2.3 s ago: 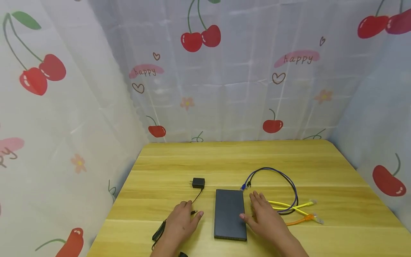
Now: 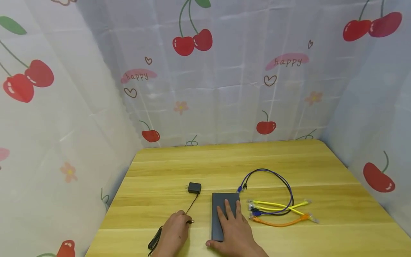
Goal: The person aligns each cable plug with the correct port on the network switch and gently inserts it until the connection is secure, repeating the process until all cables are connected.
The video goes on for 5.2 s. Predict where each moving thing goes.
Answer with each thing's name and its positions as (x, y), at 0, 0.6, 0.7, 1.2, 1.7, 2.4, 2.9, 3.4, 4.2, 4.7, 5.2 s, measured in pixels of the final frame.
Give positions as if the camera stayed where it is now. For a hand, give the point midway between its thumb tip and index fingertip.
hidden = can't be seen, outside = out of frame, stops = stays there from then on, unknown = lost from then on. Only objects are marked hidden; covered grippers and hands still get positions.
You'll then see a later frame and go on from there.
left hand: (193, 224) (193, 224) (194, 224) (196, 222) (198, 222) (200, 221) (205, 221) (210, 224) (210, 227) stops

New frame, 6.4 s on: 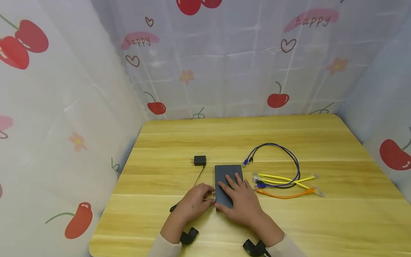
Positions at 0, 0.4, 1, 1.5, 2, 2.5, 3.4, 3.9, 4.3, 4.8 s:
left hand: (218, 195) (225, 191) (237, 193) (243, 195) unknown
right hand: (219, 193) (242, 191) (265, 191) (265, 192) (262, 192) (265, 188) (263, 189) (257, 191) (254, 195) (252, 199)

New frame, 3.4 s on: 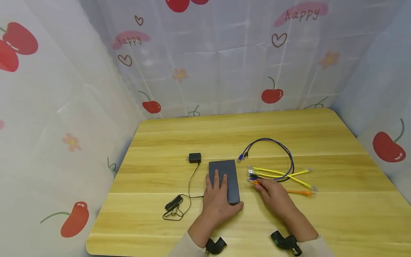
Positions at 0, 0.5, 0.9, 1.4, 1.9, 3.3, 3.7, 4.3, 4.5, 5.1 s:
orange ethernet cable: (283, 190) (280, 189) (275, 189) (271, 190) (269, 192) (260, 199) (259, 204) (241, 204) stops
right hand: (257, 184) (250, 187) (247, 190) (245, 195) (246, 196) (242, 202) (243, 202) (257, 182) stops

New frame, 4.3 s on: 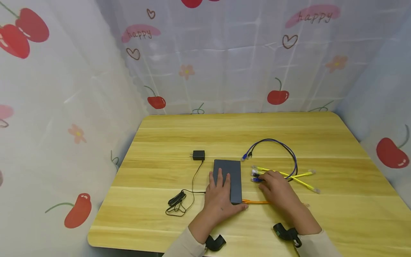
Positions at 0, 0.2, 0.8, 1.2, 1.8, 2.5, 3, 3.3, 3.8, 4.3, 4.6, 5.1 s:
blue ethernet cable: (288, 150) (288, 150) (289, 150) (289, 151) (277, 152) (274, 152) stops
right hand: (261, 182) (260, 182) (261, 180) (260, 178) (253, 181) (248, 187) stops

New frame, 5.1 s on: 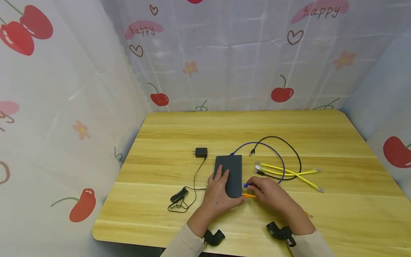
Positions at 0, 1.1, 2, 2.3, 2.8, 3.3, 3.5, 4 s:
black ethernet cable: (292, 146) (292, 146) (292, 146) (292, 147) (293, 146) (293, 145) (290, 145) (281, 145)
right hand: (248, 188) (247, 188) (256, 182) (264, 175) (264, 173) (263, 171) (259, 170) (251, 173)

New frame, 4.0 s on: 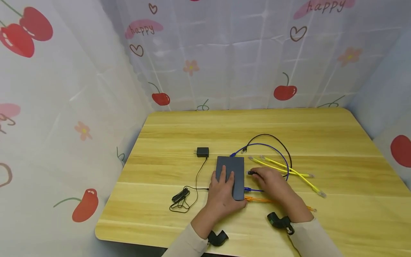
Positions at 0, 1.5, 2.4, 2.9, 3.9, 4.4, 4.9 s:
right hand: (253, 173) (251, 179) (249, 180) (248, 180) (257, 165) (254, 164) (256, 167)

